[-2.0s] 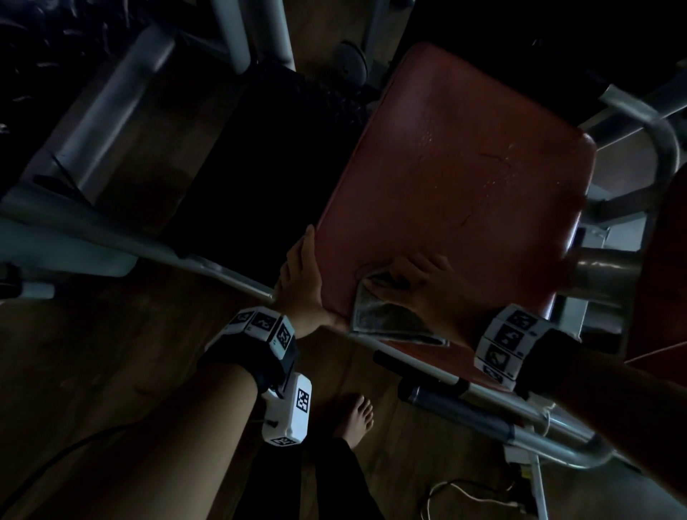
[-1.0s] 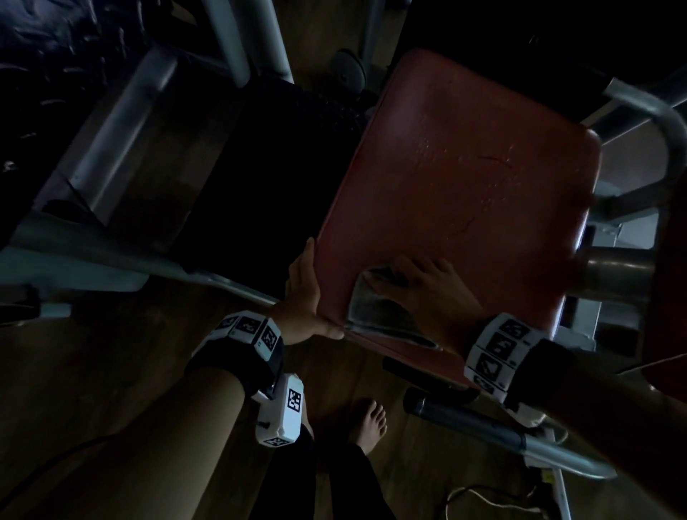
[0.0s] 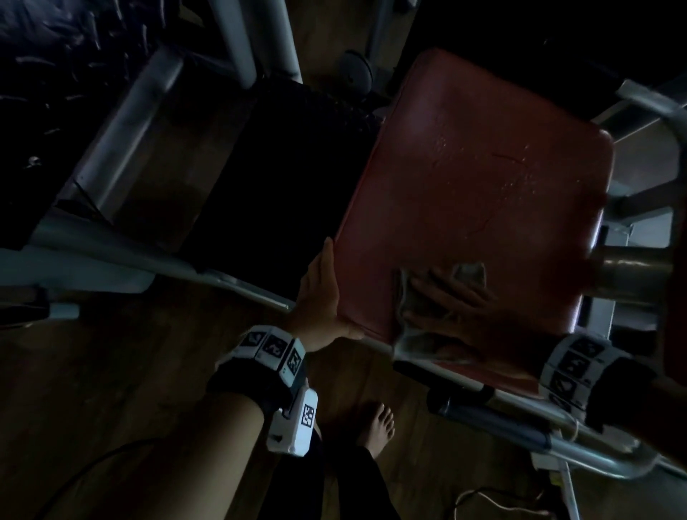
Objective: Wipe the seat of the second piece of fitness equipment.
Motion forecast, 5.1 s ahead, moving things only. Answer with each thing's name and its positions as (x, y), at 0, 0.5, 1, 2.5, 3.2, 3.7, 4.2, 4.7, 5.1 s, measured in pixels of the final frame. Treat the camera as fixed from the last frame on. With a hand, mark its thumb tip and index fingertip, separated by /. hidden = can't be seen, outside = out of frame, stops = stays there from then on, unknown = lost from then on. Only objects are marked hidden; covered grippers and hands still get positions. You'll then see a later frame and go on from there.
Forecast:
folded grey cleaning cloth: (435, 311) (371, 281) (415, 160) (465, 292) (454, 284) (464, 270) (473, 258) (484, 258) (447, 220)
left hand: (367, 335)/(329, 237) (314, 248)/(325, 254) (329, 258)/(330, 239) (431, 256)/(342, 210) (424, 282)/(345, 207) (427, 283)/(346, 207) (428, 282)/(347, 205) (429, 282)/(347, 204) (423, 283)/(345, 206)
right hand: (432, 348)/(409, 311) (372, 320)/(343, 288) (406, 191)/(394, 147) (469, 312)/(472, 261) (461, 300)/(469, 258) (476, 282)/(483, 242) (487, 261)/(490, 231) (471, 275)/(499, 243) (426, 236)/(432, 196)

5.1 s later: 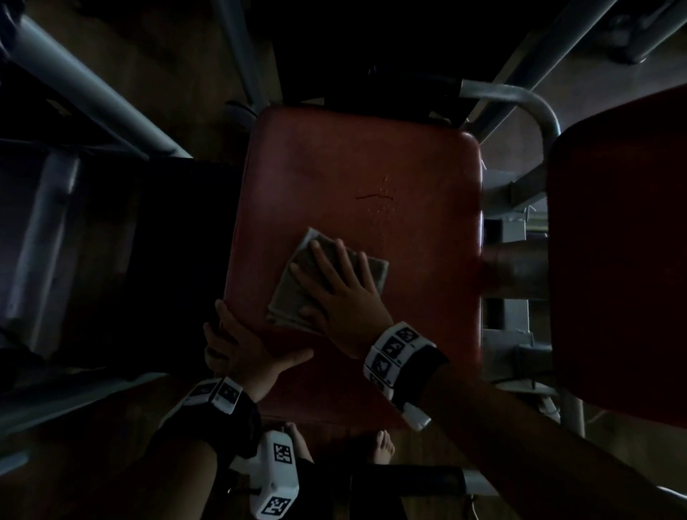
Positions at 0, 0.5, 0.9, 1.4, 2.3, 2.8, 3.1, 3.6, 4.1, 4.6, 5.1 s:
folded grey cleaning cloth: (320, 282) (335, 257) (409, 242) (446, 226) (459, 183) (454, 187) (454, 175) (452, 225) (463, 249) (465, 320) (465, 382)
right hand: (303, 306)/(298, 264) (314, 278)/(318, 233) (385, 255)/(398, 215) (406, 219)/(461, 198) (450, 175)/(481, 162) (440, 171)/(475, 156) (447, 155)/(472, 151) (438, 207)/(467, 207) (457, 239)/(491, 224) (465, 308)/(473, 312) (468, 375)/(471, 365)

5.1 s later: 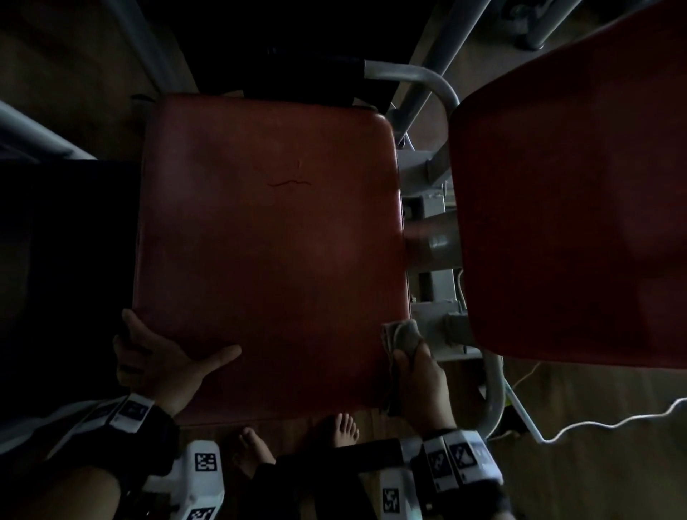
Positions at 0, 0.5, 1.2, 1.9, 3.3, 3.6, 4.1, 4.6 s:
folded grey cleaning cloth: (399, 356) (400, 356) (399, 349) (319, 208) (313, 204) (311, 202) (279, 229) (276, 213)
left hand: (240, 346)/(128, 307) (241, 347)/(127, 306) (241, 349)/(126, 307) (237, 342)/(113, 311) stops
right hand: (400, 349)/(405, 339) (401, 346)/(402, 337) (397, 339)/(409, 316) (312, 224)/(313, 188) (312, 208)/(300, 180) (311, 206)/(298, 175) (284, 238)/(263, 210) (284, 222)/(260, 195)

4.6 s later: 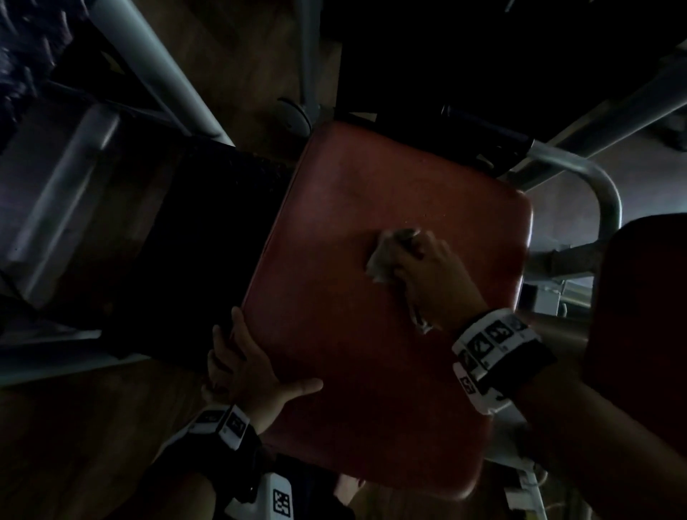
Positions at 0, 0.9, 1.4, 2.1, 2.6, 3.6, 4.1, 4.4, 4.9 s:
folded grey cleaning cloth: (394, 262) (389, 266) (466, 263) (436, 186) (298, 189) (453, 183) (462, 185) (480, 188) (450, 181)
right hand: (398, 272)/(385, 239) (394, 280)/(386, 243) (443, 266)/(468, 243) (413, 191)/(430, 156) (271, 212)/(264, 174) (444, 170)/(453, 153) (458, 173)/(468, 159) (477, 176)/(484, 164) (447, 171)/(453, 154)

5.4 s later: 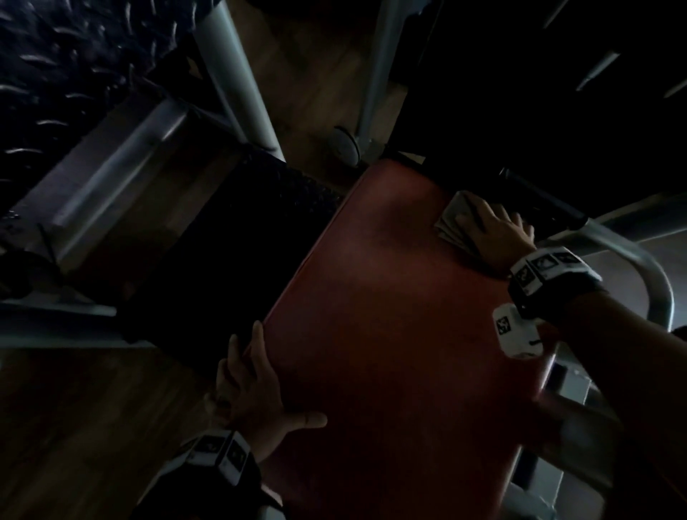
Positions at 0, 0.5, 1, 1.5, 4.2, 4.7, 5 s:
folded grey cleaning cloth: (462, 223) (465, 220) (375, 181) (385, 178) (378, 200) (373, 210) (373, 193)
left hand: (333, 415)/(248, 322) (333, 413)/(246, 321) (331, 412)/(248, 323) (330, 410)/(248, 322) (425, 220)/(405, 177) (381, 209)/(373, 169) (384, 186)/(373, 153)
right hand: (462, 215)/(469, 193) (463, 211)/(471, 193) (376, 169)/(380, 153) (383, 176)/(386, 154) unknown

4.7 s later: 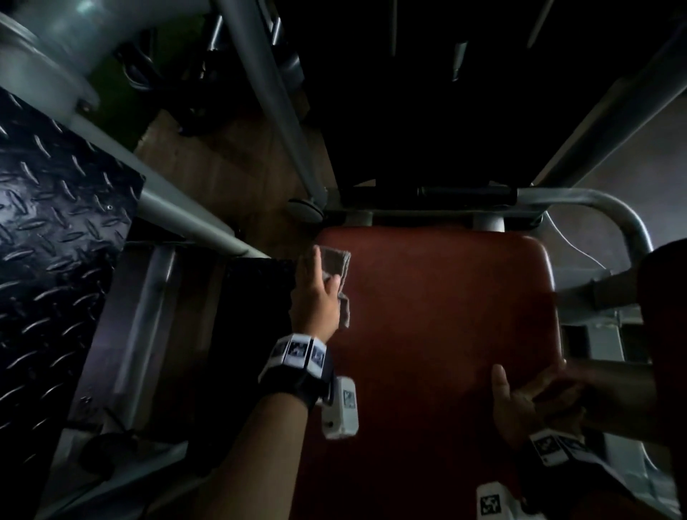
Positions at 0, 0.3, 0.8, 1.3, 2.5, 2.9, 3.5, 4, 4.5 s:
folded grey cleaning cloth: (331, 279) (327, 259) (327, 272) (330, 290) (323, 326) (316, 363) (305, 425) (308, 423) (311, 418)
left hand: (336, 275)/(313, 246) (333, 250)/(312, 228) (334, 260)/(311, 236) (337, 277)/(310, 250) (325, 317)/(301, 287) unknown
right hand: (499, 358)/(508, 388) (499, 364)/(565, 365) (486, 356)/(546, 369) (490, 363)/(526, 382) (495, 360)/(558, 360) unknown

